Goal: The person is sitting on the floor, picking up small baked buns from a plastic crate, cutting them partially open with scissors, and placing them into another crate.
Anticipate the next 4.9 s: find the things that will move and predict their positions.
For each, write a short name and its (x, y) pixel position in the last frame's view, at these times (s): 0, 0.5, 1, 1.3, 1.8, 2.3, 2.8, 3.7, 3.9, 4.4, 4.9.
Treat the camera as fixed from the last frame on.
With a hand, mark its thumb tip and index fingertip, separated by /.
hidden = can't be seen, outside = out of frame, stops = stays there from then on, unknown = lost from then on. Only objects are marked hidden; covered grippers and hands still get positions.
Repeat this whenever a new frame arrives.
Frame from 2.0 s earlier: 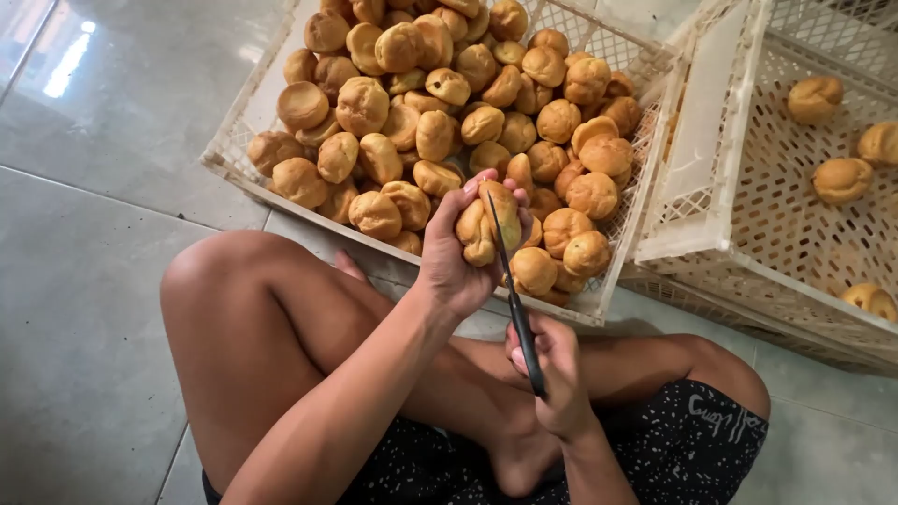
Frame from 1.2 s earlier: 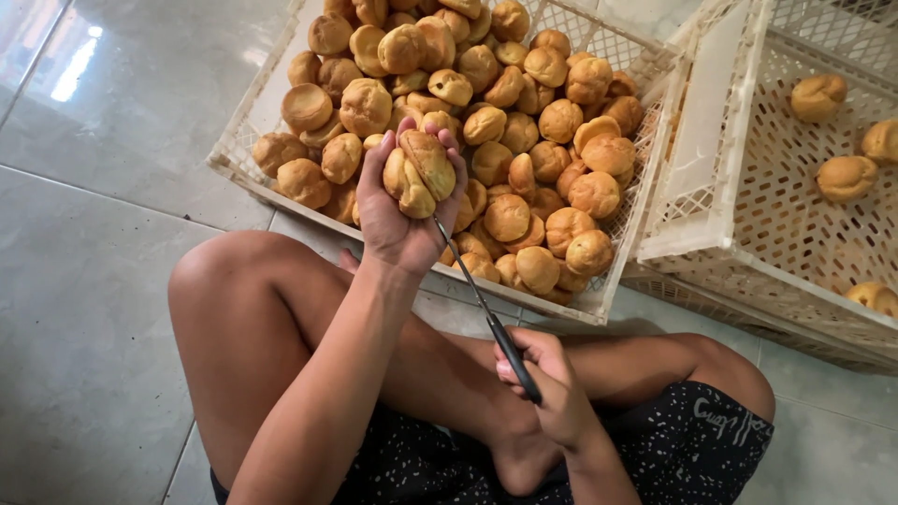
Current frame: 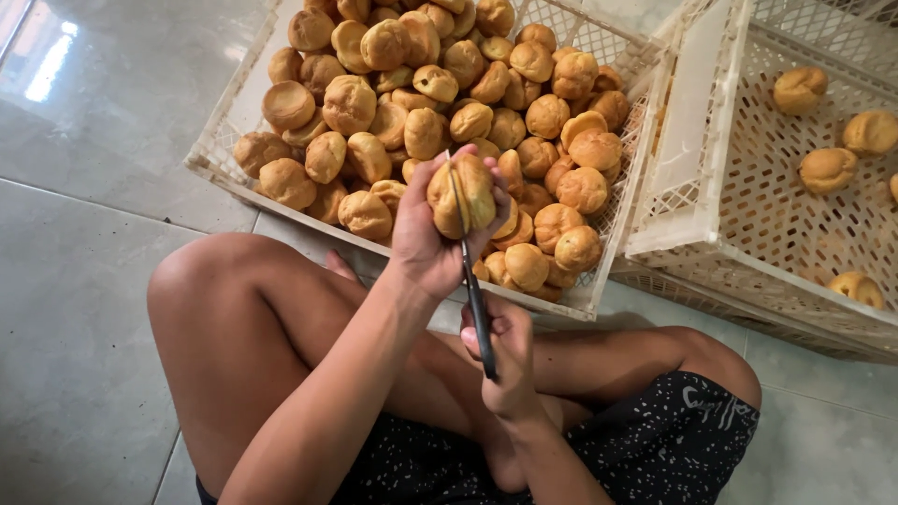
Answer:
black-handled scissors: (471, 285) (473, 293) (591, 251) (897, 279) (871, 301) (645, 243) (566, 278) (530, 293) (489, 314) (481, 310) (493, 289)
pair of golden buns: (462, 195) (465, 202) (533, 255) (870, 197) outside stops
pair of golden buns: hidden hidden hidden hidden (490, 221) (573, 260) (522, 282) (474, 183) (439, 161) (417, 160) (461, 181)
left hand: (442, 154)/(468, 144) (447, 161)/(468, 151) (518, 229)/(533, 219) (469, 206)/(449, 137) (490, 249)/(493, 203) (553, 332)/(587, 219) (526, 222)/(549, 223) (440, 145)/(465, 147) (392, 126)/(421, 128) (370, 127)/(412, 115) (422, 142)/(443, 145)
right hand: (471, 333)/(462, 327) (477, 342)/(475, 350) (504, 289)/(539, 290) (897, 237)/(895, 252) (821, 282)/(793, 288) (556, 271)/(585, 266) (538, 313)/(571, 303) (530, 340)/(516, 335) (495, 358)/(486, 360) (488, 348)/(484, 358) (495, 329)/(491, 334)

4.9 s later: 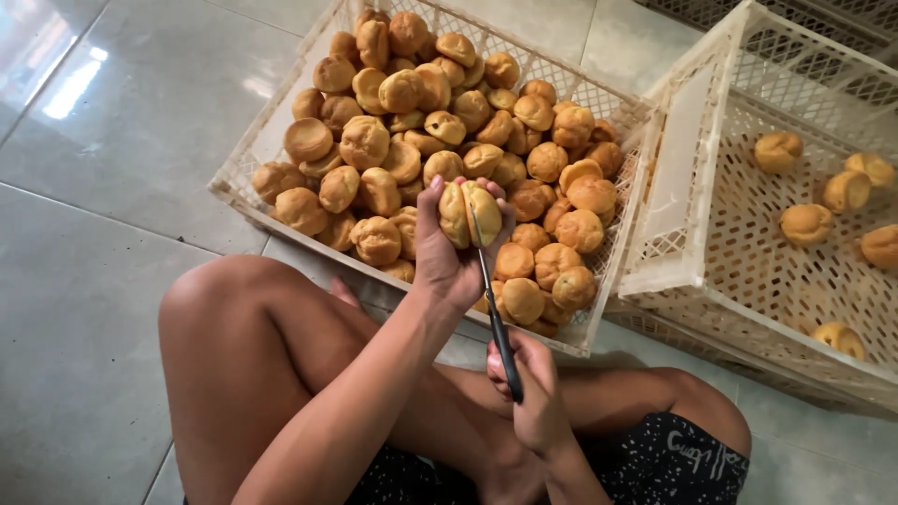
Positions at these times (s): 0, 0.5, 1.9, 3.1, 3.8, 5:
black-handled scissors: (495, 317) (510, 309) (475, 289) (479, 337) (473, 347) (634, 341)
pair of golden buns: (470, 215) (494, 230) (461, 194) (432, 190) (425, 219) (845, 295)
left hand: (437, 178)/(455, 181) (468, 192)/(486, 198) (410, 157)/(465, 161) (396, 145)/(426, 161) (451, 223)/(452, 214) (518, 288)/(506, 251)
right hand: (496, 356)/(491, 361) (505, 351)/(502, 350) (479, 330)/(470, 332) (494, 380)/(482, 384) (487, 386)/(481, 396) (638, 389)/(610, 386)

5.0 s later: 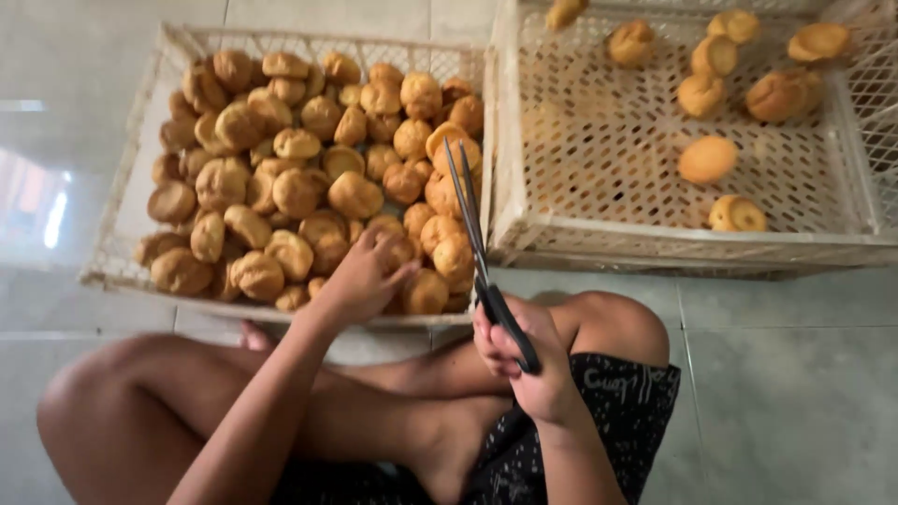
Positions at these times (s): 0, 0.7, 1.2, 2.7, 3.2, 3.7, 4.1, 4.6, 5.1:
black-handled scissors: (485, 283) (506, 245) (481, 242) (475, 260) (395, 312) (380, 319) (381, 293) (388, 304) (364, 315)
pair of golden buns: hidden (425, 267) (403, 247) (380, 210) (329, 208) (292, 203) (318, 205) (314, 205) (267, 183)
left hand: (414, 266)/(400, 234) (431, 304)/(423, 242) (441, 274)/(417, 203) (347, 186)/(366, 165) (284, 182)/(320, 165) (244, 189)/(270, 167) (272, 182)/(308, 168) (266, 183)/(296, 176) (200, 172)/(234, 168)
right hand: (493, 329)/(482, 333) (497, 282)/(490, 289) (456, 261)/(455, 273) (443, 268)/(453, 270) (400, 335)/(407, 351) (393, 347)/(393, 360) (384, 321)/(396, 336) (385, 331)/(399, 351) (376, 342)/(381, 356)

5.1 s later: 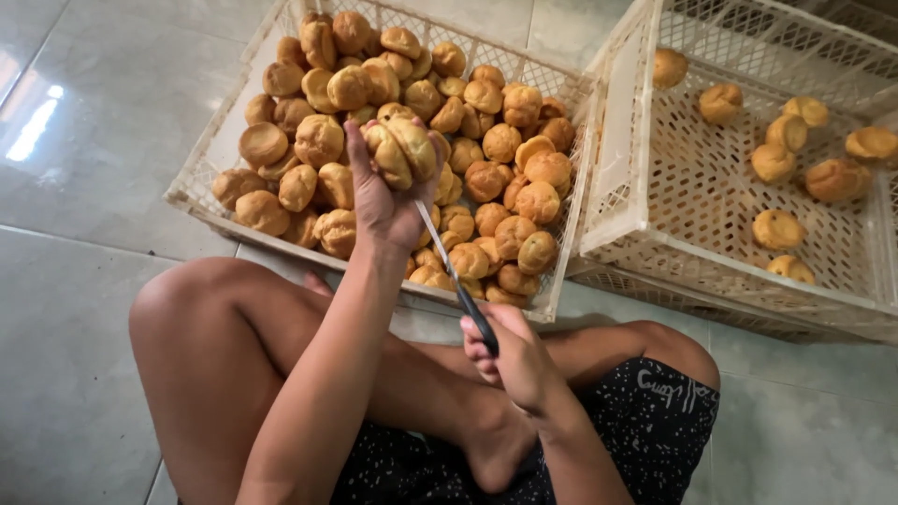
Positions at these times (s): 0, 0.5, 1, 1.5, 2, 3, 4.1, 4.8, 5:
black-handled scissors: (460, 292) (448, 270) (441, 242) (441, 245) (440, 244) (581, 252) (575, 249) (555, 227) (574, 241)
pair of golden buns: (400, 150) (407, 154) (430, 164) (430, 169) (430, 169) (675, 41) (715, 118) stops
pair of golden buns: hidden hidden hidden hidden hidden hidden (526, 148) (492, 231) (495, 224)
left hand: (347, 125)/(373, 129) (361, 116)/(387, 128) (396, 127)/(412, 135) (391, 129)/(415, 145) (394, 135)/(412, 151) (580, 34)/(578, 2) (535, 174)/(539, 142) (466, 209)/(485, 199) (508, 219)/(497, 197)
right hand: (468, 318)/(469, 333) (463, 293)/(456, 301) (434, 268)/(439, 280) (432, 281)/(439, 292) (431, 277)/(432, 301) (567, 312)/(545, 294) (563, 278)/(547, 286) (507, 246)/(513, 255) (507, 242)/(530, 235)

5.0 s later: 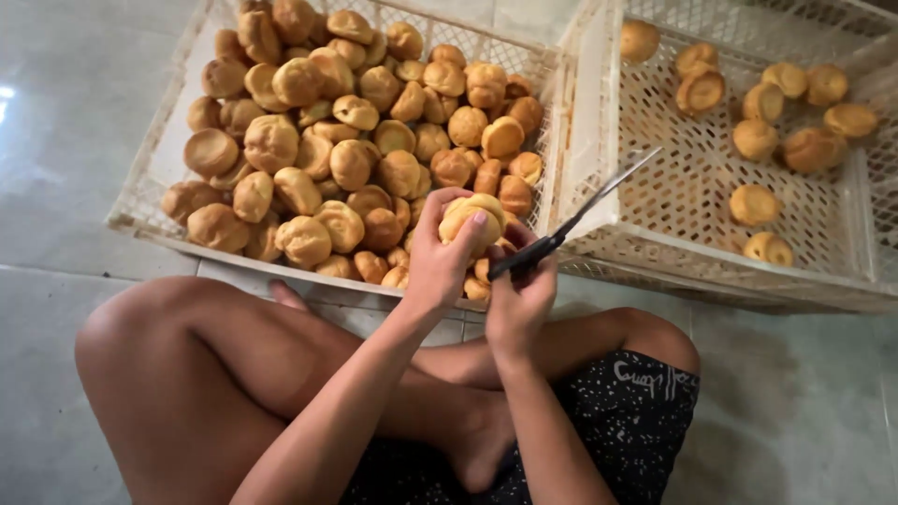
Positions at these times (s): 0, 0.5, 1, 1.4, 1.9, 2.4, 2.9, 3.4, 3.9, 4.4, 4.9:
black-handled scissors: (556, 238) (513, 237) (451, 310) (446, 308) (437, 267) (437, 268) (440, 296) (403, 270) (414, 276) (407, 257) (411, 263)
pair of golden buns: (471, 223) (443, 214) (382, 183) (365, 175) (400, 189) (395, 182) (355, 163) (350, 159) (346, 170) (376, 176) (385, 181)
left hand: (484, 217)/(473, 192) (422, 177)/(440, 166) (337, 158)/(371, 144) (317, 156)/(368, 135) (355, 165)/(385, 157) (347, 157)/(377, 147) (307, 144)/(344, 121) (306, 142)/(342, 123) (308, 152)/(338, 133) (339, 159)/(374, 136) (346, 170)/(378, 138)
right hand: (484, 242)/(509, 233) (466, 261)/(489, 241) (464, 344)/(456, 345) (460, 338)/(456, 345) (439, 297)/(445, 313) (437, 299)/(444, 321) (453, 327)/(456, 342) (404, 308)/(411, 322) (410, 312)/(426, 328) (394, 298)/(407, 308) (414, 302)/(416, 314)

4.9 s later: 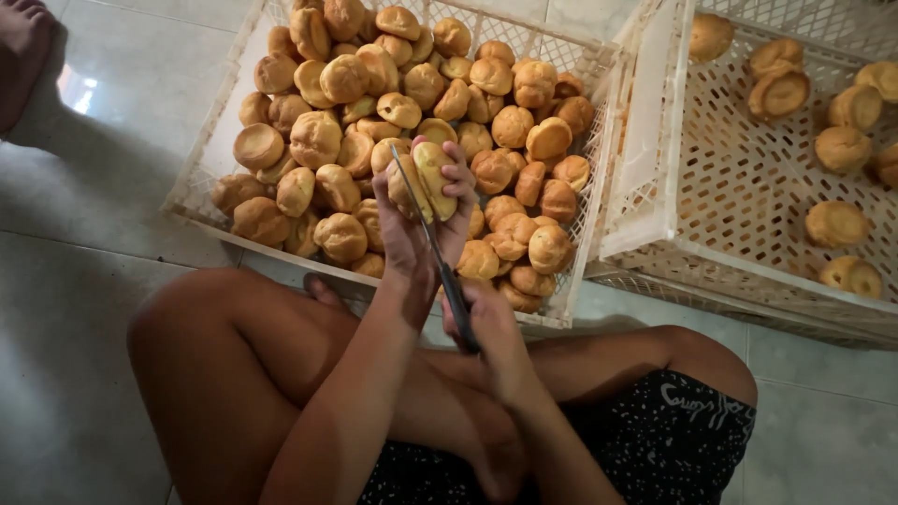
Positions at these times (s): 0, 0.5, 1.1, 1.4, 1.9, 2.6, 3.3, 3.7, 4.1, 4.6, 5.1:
black-handled scissors: (445, 271) (445, 273) (448, 279) (524, 300) (661, 276) (634, 271) (484, 279) (463, 297) (460, 297) (453, 284) (451, 254)
pair of golden buns: (422, 182) (425, 180) (425, 179) (430, 175) (896, 84) outside stops
pair of golden buns: hidden hidden hidden hidden hidden (524, 201) (430, 170) (389, 168) (382, 166) (391, 166) (421, 176)
left hand: (384, 172)/(417, 139) (391, 171)/(421, 142) (389, 167)/(416, 139) (409, 158)/(430, 138) (557, 133)/(544, 123) (533, 219)/(525, 205) (392, 144)/(416, 132) (352, 139)/(380, 128) (347, 141)/(368, 128) (354, 141)/(382, 128) (387, 147)/(408, 149)
right hand: (446, 312)/(447, 323) (454, 313)/(442, 320) (444, 317)/(446, 327) (523, 350)/(504, 333) (627, 345)/(600, 321) (620, 326)/(584, 317) (495, 319)/(480, 318) (474, 333)/(469, 338) (470, 334)/(466, 339) (464, 320)/(459, 329) (456, 286)/(460, 302)

